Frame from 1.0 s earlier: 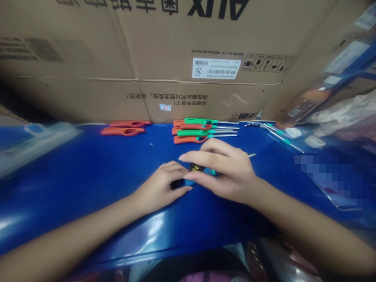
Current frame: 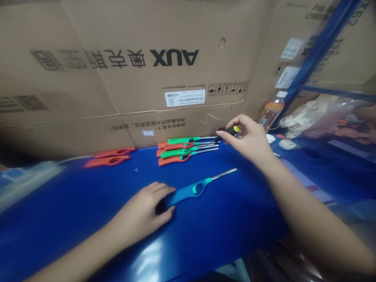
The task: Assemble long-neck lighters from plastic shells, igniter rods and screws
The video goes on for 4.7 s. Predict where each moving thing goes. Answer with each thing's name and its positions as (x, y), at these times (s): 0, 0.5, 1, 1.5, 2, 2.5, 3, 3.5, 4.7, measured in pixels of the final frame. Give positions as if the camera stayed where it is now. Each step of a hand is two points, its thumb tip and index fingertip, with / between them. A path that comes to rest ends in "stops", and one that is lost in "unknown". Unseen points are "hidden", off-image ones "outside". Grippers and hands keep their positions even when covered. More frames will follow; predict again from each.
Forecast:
black and yellow screwdriver: (228, 131) (233, 146) (231, 146) (235, 152) stops
blue long-neck lighter: (193, 190) (198, 180) (184, 141) (188, 140) (185, 141) stops
red lighter shell half: (108, 162) (108, 162) (108, 162) (108, 162) (108, 162) (95, 167) (160, 203) (167, 194) (191, 169)
red lighter shell half: hidden hidden hidden hidden hidden hidden (158, 205) (164, 198) (173, 187)
left hand: (173, 207)/(179, 193) (182, 189)/(181, 185) (173, 147)/(172, 146) (175, 141)/(175, 137) (130, 160)/(131, 156) (109, 167)/(107, 172) (180, 216)/(181, 217) (165, 199)/(168, 183) (166, 193)/(168, 181)
right hand: (218, 133)/(229, 131) (233, 152)/(232, 147) (228, 154)/(229, 148) (211, 162)/(206, 157) (204, 168)/(199, 165) (199, 173)/(194, 168) (185, 218)/(186, 219) (189, 200)/(190, 200) (196, 171)/(199, 177)

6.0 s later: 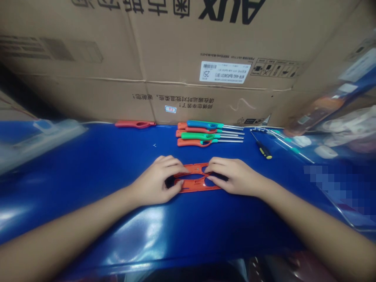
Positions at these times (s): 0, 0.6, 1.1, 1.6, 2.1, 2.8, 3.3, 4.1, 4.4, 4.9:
igniter rod with green collar and wires: hidden hidden (298, 148) (291, 140) (293, 135) (228, 161) (221, 172) (223, 172) (221, 176) (222, 180)
left hand: (182, 181)/(191, 175) (182, 180)/(191, 172) (186, 189)/(197, 174) (187, 190)/(193, 180) (186, 190)/(193, 180) (185, 189)/(187, 168) (182, 184)/(189, 178) (184, 183)/(188, 178) (184, 177)/(187, 174) (185, 180)/(188, 179)
right hand: (210, 178)/(206, 175) (209, 176)/(207, 176) (261, 134)/(259, 131) (279, 144)/(280, 141) (280, 131)/(282, 132) (217, 163)/(220, 163) (212, 177)/(212, 174) (215, 174)/(208, 175) (215, 181)/(208, 185) (218, 184)/(210, 189)

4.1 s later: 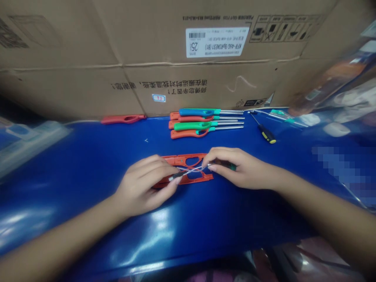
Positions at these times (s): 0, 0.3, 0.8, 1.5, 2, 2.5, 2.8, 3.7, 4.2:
igniter rod with green collar and wires: (219, 166) (217, 171) (219, 174) (219, 175) (215, 176) (221, 170) (221, 170) (217, 172) (218, 172)
left hand: (177, 180)/(181, 175) (177, 174)/(180, 170) (179, 177)/(182, 175) (181, 177)/(183, 175) (182, 179)/(183, 178) (179, 189)/(189, 178) (180, 187)/(190, 176) (185, 189)/(193, 173) (187, 188)/(196, 175)
right hand: (212, 168)/(203, 170) (211, 175)/(204, 180) (215, 179)/(207, 184) (216, 178)/(213, 180) (213, 175)/(217, 179) (216, 173)/(219, 174) (215, 173)/(219, 174) (208, 174)/(210, 175) (207, 176)/(207, 180)

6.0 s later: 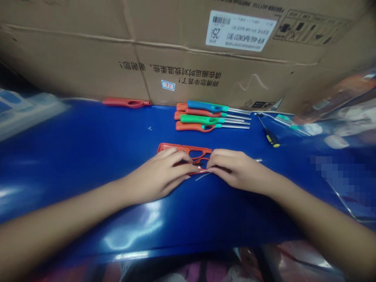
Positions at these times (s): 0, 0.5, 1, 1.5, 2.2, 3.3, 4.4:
igniter rod with green collar and wires: (225, 168) (223, 167) (223, 168) (224, 168) (242, 169) stops
right hand: (210, 170)/(209, 173) (214, 172)/(211, 173) (215, 172)/(212, 175) (216, 172)/(212, 175) (272, 129)/(271, 120) unknown

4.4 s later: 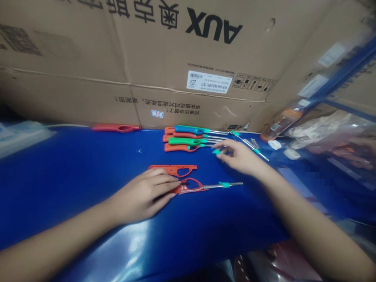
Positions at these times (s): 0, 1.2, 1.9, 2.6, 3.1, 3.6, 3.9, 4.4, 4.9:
red lighter shell half: (180, 187) (176, 192) stops
igniter rod with green collar and wires: (220, 186) hidden hidden (207, 184) (207, 185) hidden hidden hidden hidden
small green plastic trigger: (217, 152) (190, 188) stops
right hand: (219, 154)/(213, 148) (203, 188)/(200, 192) (197, 189)/(200, 192) (196, 191)/(198, 194) (197, 191)/(197, 195) (196, 189)/(196, 193) (197, 190)/(199, 194) stops

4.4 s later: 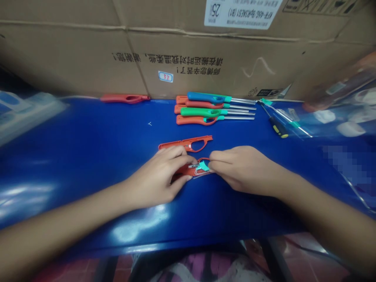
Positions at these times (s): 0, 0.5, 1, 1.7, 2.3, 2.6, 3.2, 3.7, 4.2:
red lighter shell half: (189, 170) (189, 170) (188, 170) (188, 170) (192, 172) (192, 170) (195, 167) stops
left hand: (189, 174)/(198, 165) (189, 174)/(198, 166) (189, 174)/(197, 166) (190, 174)/(198, 165) (190, 175)/(205, 162) (191, 176)/(205, 167) (191, 175)/(200, 166) (192, 174)/(199, 167) (190, 175)/(203, 165)
right hand: (216, 168)/(217, 173) (215, 170)/(218, 173) (218, 171)/(217, 176) (216, 171)/(214, 175) (211, 168)/(211, 173) (210, 170)/(209, 174) (211, 166)/(213, 169) (210, 165)/(210, 164) (213, 164)/(204, 165)

